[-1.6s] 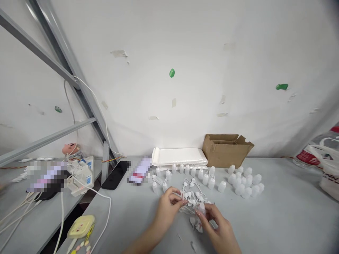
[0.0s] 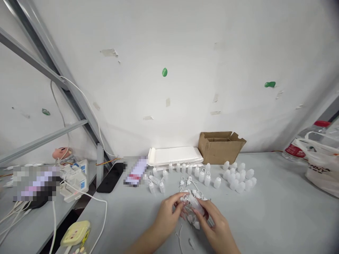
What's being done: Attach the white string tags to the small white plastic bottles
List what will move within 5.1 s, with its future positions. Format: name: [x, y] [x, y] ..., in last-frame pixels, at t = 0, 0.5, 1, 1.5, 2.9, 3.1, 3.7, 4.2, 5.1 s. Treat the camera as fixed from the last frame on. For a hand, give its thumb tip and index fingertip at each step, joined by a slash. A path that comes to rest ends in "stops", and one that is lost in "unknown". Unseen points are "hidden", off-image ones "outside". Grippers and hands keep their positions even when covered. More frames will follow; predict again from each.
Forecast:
small translucent white plastic bottle: [194, 203] [195, 210] [195, 211] [189, 213] [188, 209] [188, 210] [186, 204] [183, 204] [186, 207]
left hand: [185, 202]/[189, 195] [182, 196]/[184, 199] [182, 196]/[185, 199] [180, 193]/[181, 199] [185, 197]/[189, 196] [185, 196]/[192, 199] [182, 194]/[186, 191] [180, 191]/[188, 195] [183, 196]/[188, 192]
right hand: [197, 212]/[194, 203] [195, 215]/[192, 206] [195, 216]/[192, 207] [192, 220]/[188, 211] [189, 216]/[187, 206] [186, 210]/[187, 215] [186, 211]/[185, 202] [186, 211]/[183, 202] [182, 207]/[182, 210]

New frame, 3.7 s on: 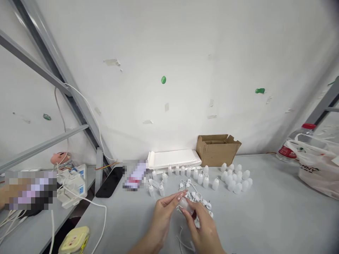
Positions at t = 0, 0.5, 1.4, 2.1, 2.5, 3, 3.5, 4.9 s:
left hand: [181, 195]/[185, 192] [179, 192]/[187, 197] [183, 197]/[188, 194] [181, 197]/[189, 194] [181, 194]/[190, 202] [183, 197]/[187, 198] [185, 198]/[190, 197] [183, 201]/[185, 194]
right hand: [186, 212]/[185, 203] [186, 213]/[182, 203] [181, 208]/[182, 212] [184, 215]/[183, 208] [189, 203]/[188, 217] [189, 205]/[188, 219] [189, 206]/[186, 220] [185, 209]/[183, 211]

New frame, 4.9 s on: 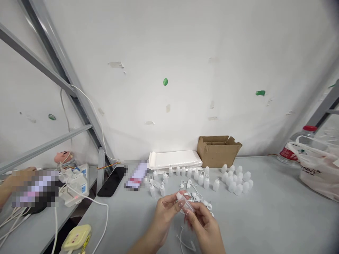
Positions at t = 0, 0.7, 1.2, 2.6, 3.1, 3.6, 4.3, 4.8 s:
small translucent white plastic bottle: [186, 205] [188, 206] [185, 207] [188, 206] [188, 201] [187, 194] [193, 210] [196, 209]
left hand: [184, 200]/[186, 193] [184, 201]/[183, 195] [181, 195]/[181, 193] [178, 191]/[181, 194] [176, 189]/[179, 193] [180, 192]/[181, 193] [182, 194]/[180, 191] [184, 199]/[183, 196]
right hand: [186, 209]/[184, 210] [191, 202]/[186, 215] [184, 210]/[185, 216] [191, 202]/[194, 217] [191, 202]/[192, 214] [193, 198]/[186, 198] [188, 205]/[188, 207] [184, 204]/[185, 207]

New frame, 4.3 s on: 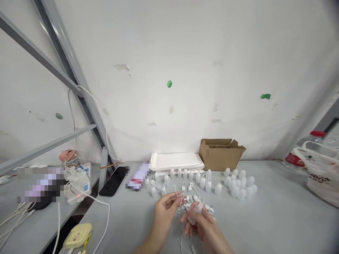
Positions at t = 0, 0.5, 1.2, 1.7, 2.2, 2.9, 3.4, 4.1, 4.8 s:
small translucent white plastic bottle: [194, 214] [197, 212] [206, 210] [204, 217] [207, 212] [205, 210] [207, 208] [206, 209] [207, 214]
white cap with string tag: [179, 199] [182, 203] [184, 201] [186, 200] [186, 203] [187, 202] [184, 200] [186, 202] [185, 205]
left hand: [183, 197]/[182, 193] [185, 201]/[185, 199] [186, 200]/[183, 199] [186, 200]/[182, 197] [186, 204]/[183, 196] [187, 202]/[185, 196] [186, 204]/[185, 197] [184, 201]/[189, 197] [189, 207]/[190, 202]
right hand: [190, 208]/[190, 211] [185, 207]/[186, 210] [193, 202]/[190, 206] [196, 203]/[195, 211] [192, 204]/[192, 209] [197, 205]/[198, 211] [195, 205]/[194, 208] [196, 210]/[189, 207] [195, 215]/[186, 208]

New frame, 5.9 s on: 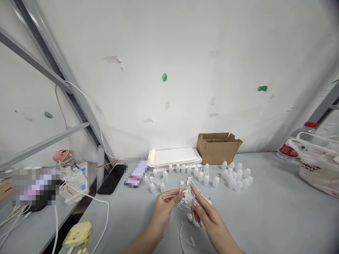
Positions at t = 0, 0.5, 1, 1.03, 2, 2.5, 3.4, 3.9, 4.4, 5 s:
small translucent white plastic bottle: [190, 198] [191, 201] [189, 202] [189, 202] [186, 203] [184, 205] [184, 204] [187, 207] [188, 208] [184, 204]
white cap with string tag: [183, 193] [182, 197] [182, 196] [182, 196] [179, 195] [177, 197] [179, 195] [181, 199] [186, 197] [179, 194]
left hand: [183, 194]/[184, 190] [181, 192]/[185, 190] [182, 193]/[184, 192] [181, 193]/[184, 192] [181, 191]/[188, 194] [180, 191]/[185, 196] [179, 190]/[184, 189] [184, 196]/[189, 195] [189, 192]/[194, 195] [183, 191]/[187, 193]
right hand: [194, 201]/[190, 184] [191, 205]/[192, 196] [189, 209]/[188, 203] [188, 210]/[188, 203] [188, 210]/[186, 203] [188, 212]/[185, 205] [187, 202]/[188, 215] [187, 215]/[185, 211] [184, 210]/[184, 212] [183, 207]/[182, 206]

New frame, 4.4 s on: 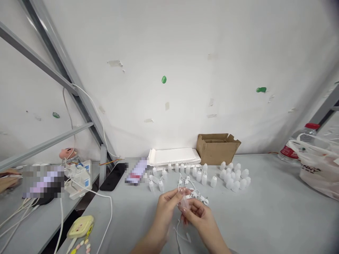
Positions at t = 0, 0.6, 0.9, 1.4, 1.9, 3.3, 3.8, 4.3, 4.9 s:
small translucent white plastic bottle: [184, 205] [181, 201] [182, 194] [183, 199] [179, 202] [184, 200] [180, 199] [183, 200] [182, 202]
white cap with string tag: [183, 193] [176, 191] [176, 189] [177, 190] [175, 193] [178, 192] [175, 192] stops
left hand: [185, 189]/[190, 192] [179, 188]/[184, 191] [177, 183]/[185, 187] [180, 187]/[184, 189] [177, 188]/[180, 188] [180, 189]/[184, 190] [175, 186]/[178, 185] [179, 190]/[181, 185] [179, 189]/[183, 190]
right hand: [181, 206]/[181, 209] [180, 204]/[179, 203] [186, 194]/[182, 205] [182, 201]/[181, 206] [183, 206]/[178, 199] [182, 201]/[182, 205] [181, 201]/[180, 207] [182, 204]/[181, 205] [184, 206]/[181, 203]

